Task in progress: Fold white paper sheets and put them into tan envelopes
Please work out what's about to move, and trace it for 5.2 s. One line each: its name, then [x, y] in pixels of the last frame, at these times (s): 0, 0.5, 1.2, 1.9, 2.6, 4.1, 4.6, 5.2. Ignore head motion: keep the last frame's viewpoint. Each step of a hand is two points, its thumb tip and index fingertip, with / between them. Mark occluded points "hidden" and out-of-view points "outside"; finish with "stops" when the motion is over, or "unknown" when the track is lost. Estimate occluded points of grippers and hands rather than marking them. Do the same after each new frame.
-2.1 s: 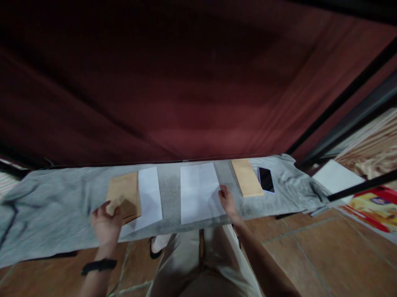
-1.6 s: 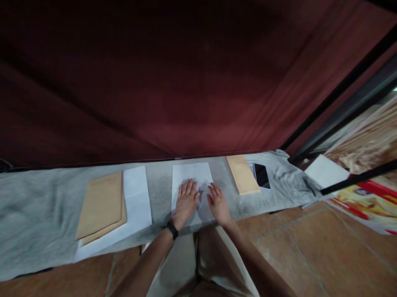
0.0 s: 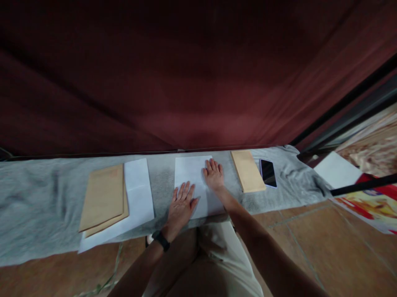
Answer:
left hand: [196, 199]/[195, 186] [191, 201]/[194, 187] [192, 210]/[195, 197] [193, 210]/[195, 197] [197, 216]/[200, 201] [198, 208]/[200, 193] [197, 187]/[193, 174] [204, 175]/[203, 165]
right hand: [204, 169]/[207, 161] [192, 200]/[192, 187] [214, 204]/[216, 190] [205, 211]/[204, 198] [218, 209]/[217, 196] [209, 206]/[209, 193] stops

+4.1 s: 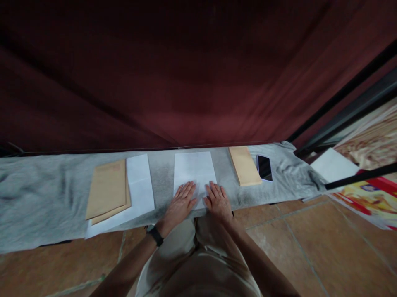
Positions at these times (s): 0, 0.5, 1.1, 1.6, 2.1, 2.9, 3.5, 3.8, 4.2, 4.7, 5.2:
left hand: [195, 201]/[198, 186] [195, 181]/[192, 169] [202, 170]/[201, 161] [199, 164]/[196, 156] [192, 178]/[192, 169] [191, 181]/[191, 172] [191, 181]/[191, 171] [191, 181]/[191, 171] [190, 205]/[191, 192] [182, 210]/[190, 198] [180, 214]/[187, 210]
right hand: [206, 199]/[207, 187] [206, 199]/[206, 186] [206, 199]/[206, 187] [205, 199]/[206, 186] [207, 197]/[207, 186] [200, 169]/[202, 161] [211, 172]/[214, 163] [208, 192]/[206, 182] [212, 198]/[212, 186] [212, 202]/[211, 191] [215, 209]/[210, 201]

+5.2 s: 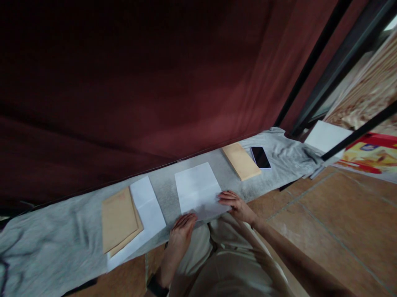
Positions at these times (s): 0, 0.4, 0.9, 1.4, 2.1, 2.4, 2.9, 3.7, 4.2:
white paper sheet: [199, 191] [202, 192] [201, 187] [200, 186] [200, 182] stops
left hand: [191, 224]/[198, 218] [186, 219]/[190, 214] [185, 208]/[185, 208] [183, 200]/[184, 203] [182, 191]/[183, 195] [182, 188]/[182, 192] [182, 188]/[181, 191] [199, 190]/[198, 180] [201, 190]/[198, 180]
right hand: [224, 210]/[217, 203] [224, 206]/[220, 206] [223, 197]/[219, 197] [221, 188]/[221, 192] [219, 181]/[220, 183] [217, 179]/[220, 179] [217, 178]/[217, 175] [204, 188]/[204, 178] [205, 188]/[205, 178]

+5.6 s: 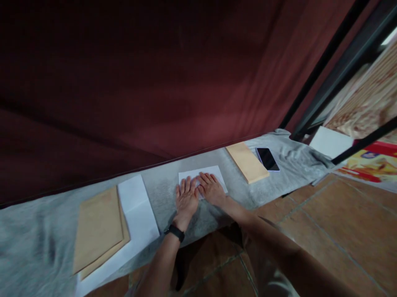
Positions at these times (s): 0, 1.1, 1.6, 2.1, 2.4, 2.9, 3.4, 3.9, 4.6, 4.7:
white paper sheet: [202, 183] [202, 183] [200, 184] [201, 185] [201, 184] [201, 184] [201, 184] [202, 181] [190, 165] [193, 172]
left hand: [195, 190]/[194, 180] [194, 183]/[190, 174] [183, 183]/[173, 176] [182, 189]/[177, 177] [185, 182]/[181, 174] [202, 185]/[198, 175] unknown
right hand: [198, 187]/[197, 178] [203, 185]/[202, 174] [208, 182]/[209, 171] [200, 185]/[200, 176] [201, 185]/[201, 175] [207, 182]/[206, 173] [218, 177]/[219, 169] [218, 172]/[218, 176] [219, 164]/[214, 168] [220, 164]/[214, 171]

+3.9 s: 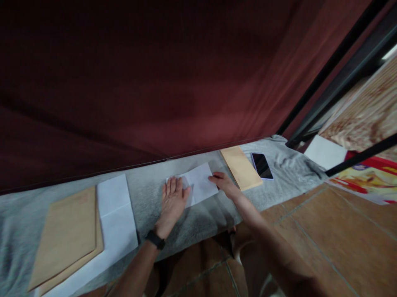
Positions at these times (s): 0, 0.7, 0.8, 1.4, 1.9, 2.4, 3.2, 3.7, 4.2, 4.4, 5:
white paper sheet: [192, 186] [180, 169] [183, 176] [192, 193] stops
left hand: [188, 189]/[182, 179] [177, 175]/[179, 168] [178, 179]/[182, 175] [206, 202]/[209, 208] [195, 208]/[199, 196] [197, 204]/[196, 193] [202, 196]/[199, 183] [198, 198]/[200, 184] [187, 194]/[186, 181] [185, 193]/[182, 181] [198, 193]/[195, 179]
right hand: [210, 178]/[210, 181] [211, 169]/[207, 172] [213, 170]/[206, 176] [216, 187]/[213, 179] [217, 189]/[212, 181] [217, 189]/[211, 181] [218, 188]/[213, 181] [196, 183]/[192, 178] [191, 189]/[190, 178] [195, 187]/[196, 176] [206, 185]/[208, 173]

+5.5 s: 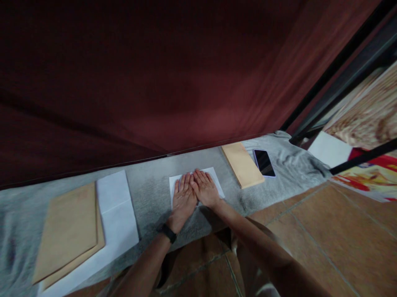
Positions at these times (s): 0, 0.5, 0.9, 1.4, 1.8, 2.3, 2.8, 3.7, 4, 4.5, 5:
left hand: [193, 191]/[195, 177] [191, 188]/[188, 177] [186, 190]/[179, 178] [203, 198]/[201, 183] [200, 187]/[196, 175] [201, 190]/[199, 177] [208, 210]/[206, 193] [197, 204]/[196, 189] [195, 193]/[191, 179] [190, 189]/[180, 177] [199, 190]/[197, 177]
right hand: [192, 183]/[192, 174] [196, 183]/[197, 171] [206, 181]/[209, 170] [207, 181]/[210, 170] [207, 181]/[210, 170] [207, 181]/[210, 170] [207, 180]/[210, 169] [197, 187]/[197, 175] [199, 186]/[200, 174] [203, 184]/[207, 172] [205, 184]/[209, 171]

